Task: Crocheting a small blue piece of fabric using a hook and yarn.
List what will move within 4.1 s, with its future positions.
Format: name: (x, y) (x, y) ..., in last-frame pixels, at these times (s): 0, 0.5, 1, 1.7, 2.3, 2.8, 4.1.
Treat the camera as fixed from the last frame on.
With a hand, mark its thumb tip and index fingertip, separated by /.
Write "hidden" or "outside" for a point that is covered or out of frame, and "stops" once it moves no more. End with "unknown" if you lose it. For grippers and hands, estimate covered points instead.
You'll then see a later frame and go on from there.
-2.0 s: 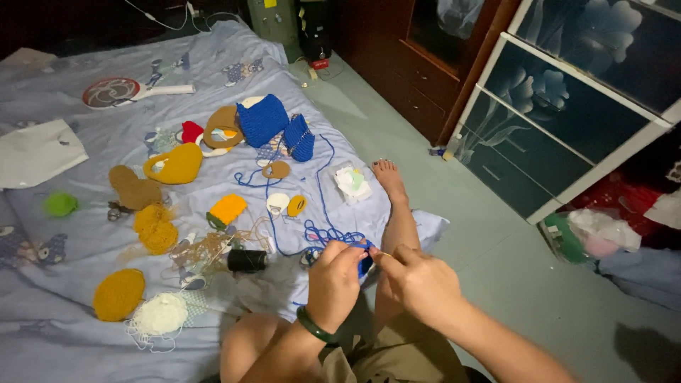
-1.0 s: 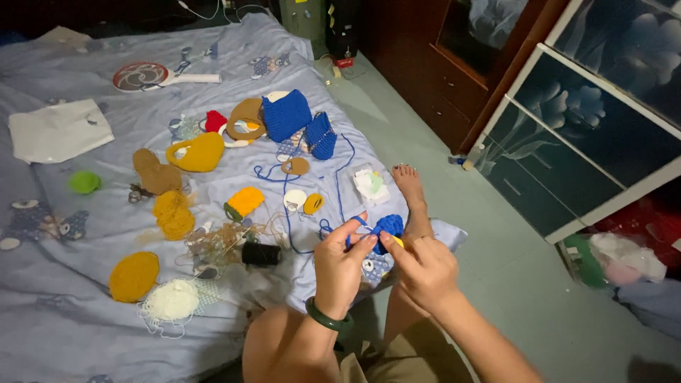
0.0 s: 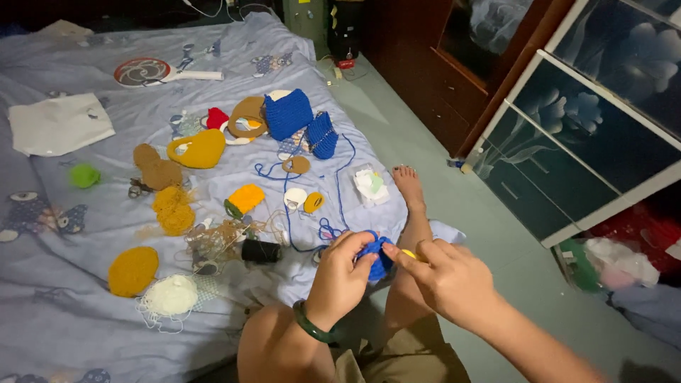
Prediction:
round blue crochet piece: (377, 259) (399, 284) (396, 302) (397, 287) (386, 291) (387, 299) (377, 308)
yellow-handled crochet hook: (408, 253) (420, 267) hidden hidden hidden hidden (440, 283)
loose blue yarn: (328, 232) (337, 242) (344, 246) (340, 244) (335, 241) (338, 247) (344, 248)
left hand: (370, 253)/(374, 238) (394, 273)/(398, 261) (398, 302)/(401, 275) (391, 269)/(395, 268) (383, 294)/(384, 254) (379, 271)/(393, 262) (386, 279)/(367, 298)
right hand: (418, 266)/(388, 248) (426, 275)/(407, 257) (425, 291)/(393, 282) (421, 272)/(399, 254) (419, 287)/(392, 271) (419, 285)/(394, 267) (427, 286)/(439, 289)

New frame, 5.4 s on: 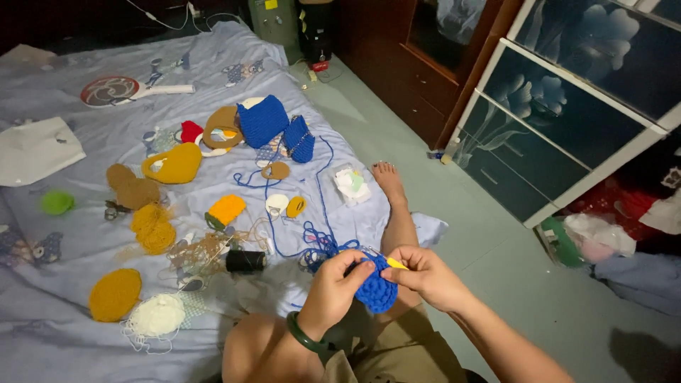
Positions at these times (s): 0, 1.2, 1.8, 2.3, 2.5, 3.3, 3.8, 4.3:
round blue crochet piece: (376, 285) (378, 284) (371, 282) (380, 297) (381, 300) (392, 286) (375, 287) (372, 294)
yellow-handled crochet hook: (394, 263) (397, 267) (390, 268) (393, 269) (396, 271) (414, 265) (396, 268) (400, 273)
left hand: (370, 262)/(371, 275) (366, 260)/(365, 269) (357, 252)/(353, 272) (376, 272)/(358, 286) (378, 271)/(362, 286) (358, 266)/(361, 257) (375, 285)/(377, 248) (372, 272)/(381, 248)
right hand: (383, 273)/(391, 276) (386, 275)/(390, 280) (389, 257)/(384, 271) (388, 276)/(393, 284) (393, 278)/(402, 289) (404, 275)/(401, 275) (398, 274)/(382, 261) (407, 276)/(379, 267)

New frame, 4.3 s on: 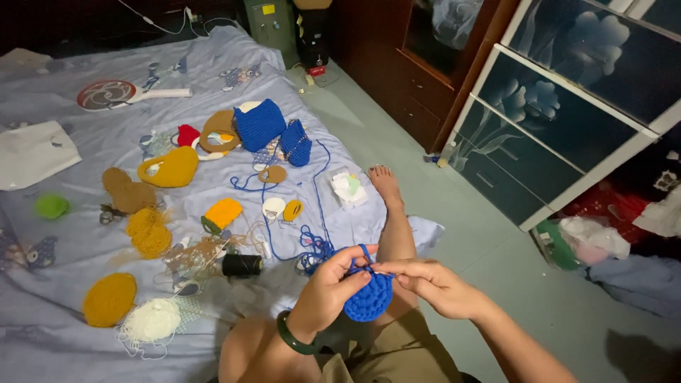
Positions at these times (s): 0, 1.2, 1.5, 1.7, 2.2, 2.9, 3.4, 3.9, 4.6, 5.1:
round blue crochet piece: (368, 295) (360, 255) (358, 243) (354, 238) (352, 244) (358, 292) (368, 282) (364, 277) (369, 286) (368, 308)
yellow-handled crochet hook: (396, 274) (382, 267) hidden hidden hidden hidden hidden hidden hidden (380, 283)
left hand: (368, 273)/(377, 250) (358, 256)/(360, 250) (344, 244)/(349, 249) (335, 237)/(333, 221) (336, 248)/(337, 215) (352, 267)/(348, 281) (353, 259)/(376, 246) (371, 266)/(374, 244) (372, 289)/(371, 282) (375, 290)/(377, 264)
right hand: (403, 277)/(375, 269) (391, 285)/(373, 263) (370, 260)/(370, 270) (362, 257)/(355, 256) (364, 259)/(356, 256) (402, 282)/(368, 271) (389, 266)/(372, 255) (393, 268)/(377, 250) (396, 271)/(376, 263) (390, 285)/(365, 277)

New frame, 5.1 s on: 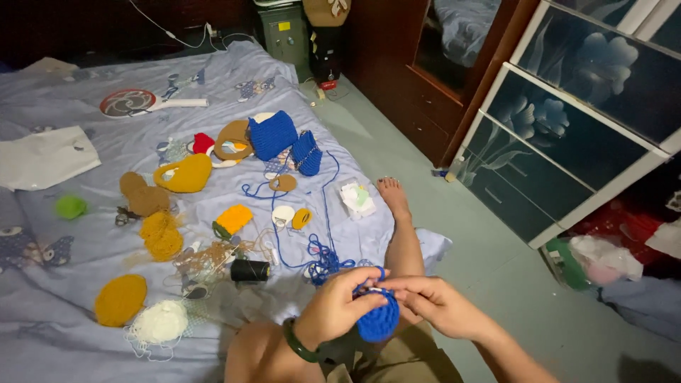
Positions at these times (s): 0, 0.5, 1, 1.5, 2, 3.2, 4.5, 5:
round blue crochet piece: (377, 316) (386, 284) (378, 310) (366, 316) (378, 323) (395, 307) (382, 269) (386, 254)
yellow-handled crochet hook: (389, 292) (395, 281) (408, 284) (425, 294) (431, 310) (415, 291) hidden hidden
left hand: (384, 298)/(386, 273) (381, 280)/(391, 258) (390, 299)/(393, 282) (384, 312)/(391, 293) (395, 322)/(403, 313) (390, 290)/(400, 285) (384, 273)/(383, 248) (376, 267)/(378, 253)
right hand: (399, 294)/(374, 285) (399, 275)/(389, 273) (415, 293)/(411, 292) (416, 298)/(424, 301) (435, 312)/(427, 312) (420, 296)/(406, 285) (402, 278)/(391, 261) (400, 287)/(385, 261)

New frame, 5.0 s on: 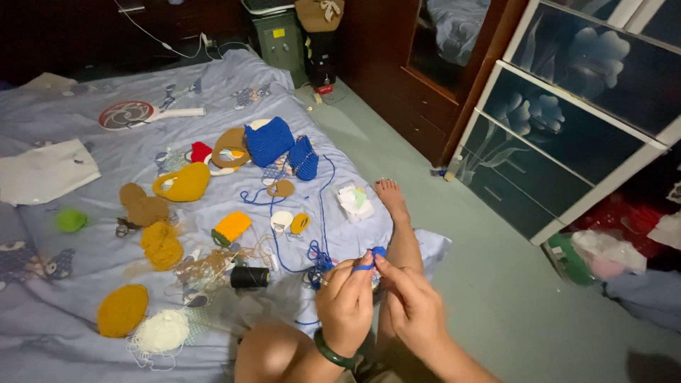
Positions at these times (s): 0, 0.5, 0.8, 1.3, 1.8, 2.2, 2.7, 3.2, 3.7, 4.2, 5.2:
round blue crochet piece: (378, 255) (374, 257) (364, 257) (363, 270) (359, 265) (368, 265) (367, 273) (364, 290) (372, 292) (364, 327) (366, 300)
yellow-handled crochet hook: hidden hidden hidden hidden (371, 282) (376, 281) (375, 285) (407, 284) hidden hidden (401, 276)
left hand: (369, 268)/(370, 255) (367, 272)/(363, 248) (344, 268)/(361, 252) (368, 286)/(352, 270) (355, 278)/(355, 261) (361, 278)/(357, 258) (360, 282)/(363, 266) (362, 285)/(363, 278) (372, 280)/(367, 292) (376, 308)/(347, 307) (376, 283)/(375, 255)
right hand: (395, 288)/(378, 262) (386, 277)/(378, 259) (396, 281)/(368, 262) (391, 285)/(368, 268) (376, 293)/(372, 270) (379, 291)/(377, 267) (381, 291)/(374, 274) (407, 293)/(377, 274) (399, 278)/(379, 261) (397, 302)/(373, 299) (405, 284)/(400, 276)

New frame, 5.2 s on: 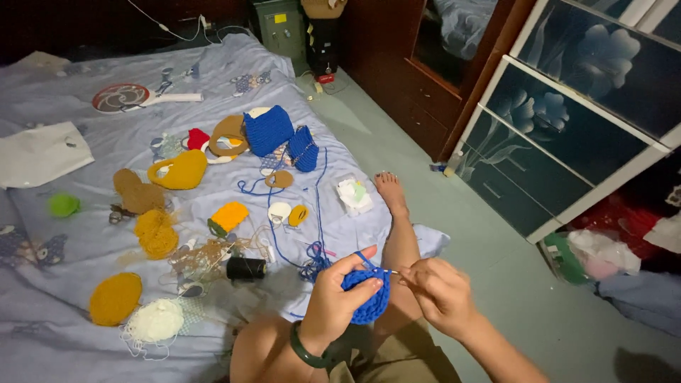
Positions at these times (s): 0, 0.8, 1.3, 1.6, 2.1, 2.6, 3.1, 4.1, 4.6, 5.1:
round blue crochet piece: (367, 296) (376, 298) (371, 294) (374, 293) (375, 265) (370, 289) (376, 294) (365, 303) (364, 303) (371, 282)
yellow-handled crochet hook: (404, 272) (401, 282) (404, 281) (400, 284) (396, 283) (393, 282) (401, 283) (419, 284) (410, 301) (399, 277)
left hand: (378, 280)/(377, 250) (382, 292)/(378, 283) (374, 277)/(378, 286) (373, 272)/(370, 289) (380, 272)/(372, 264) (369, 281)/(373, 283) (375, 287)/(381, 270) (377, 296)/(378, 292) (379, 312)/(377, 298) (380, 293)/(377, 268)
right hand: (408, 281)/(403, 273) (405, 285)/(388, 270) (409, 285)/(396, 276) (423, 286)/(400, 283) (393, 272)/(391, 282) (421, 289)/(392, 280) (405, 288)/(384, 269) (410, 286)/(418, 289) (413, 283)/(401, 300) (385, 284)/(398, 289)

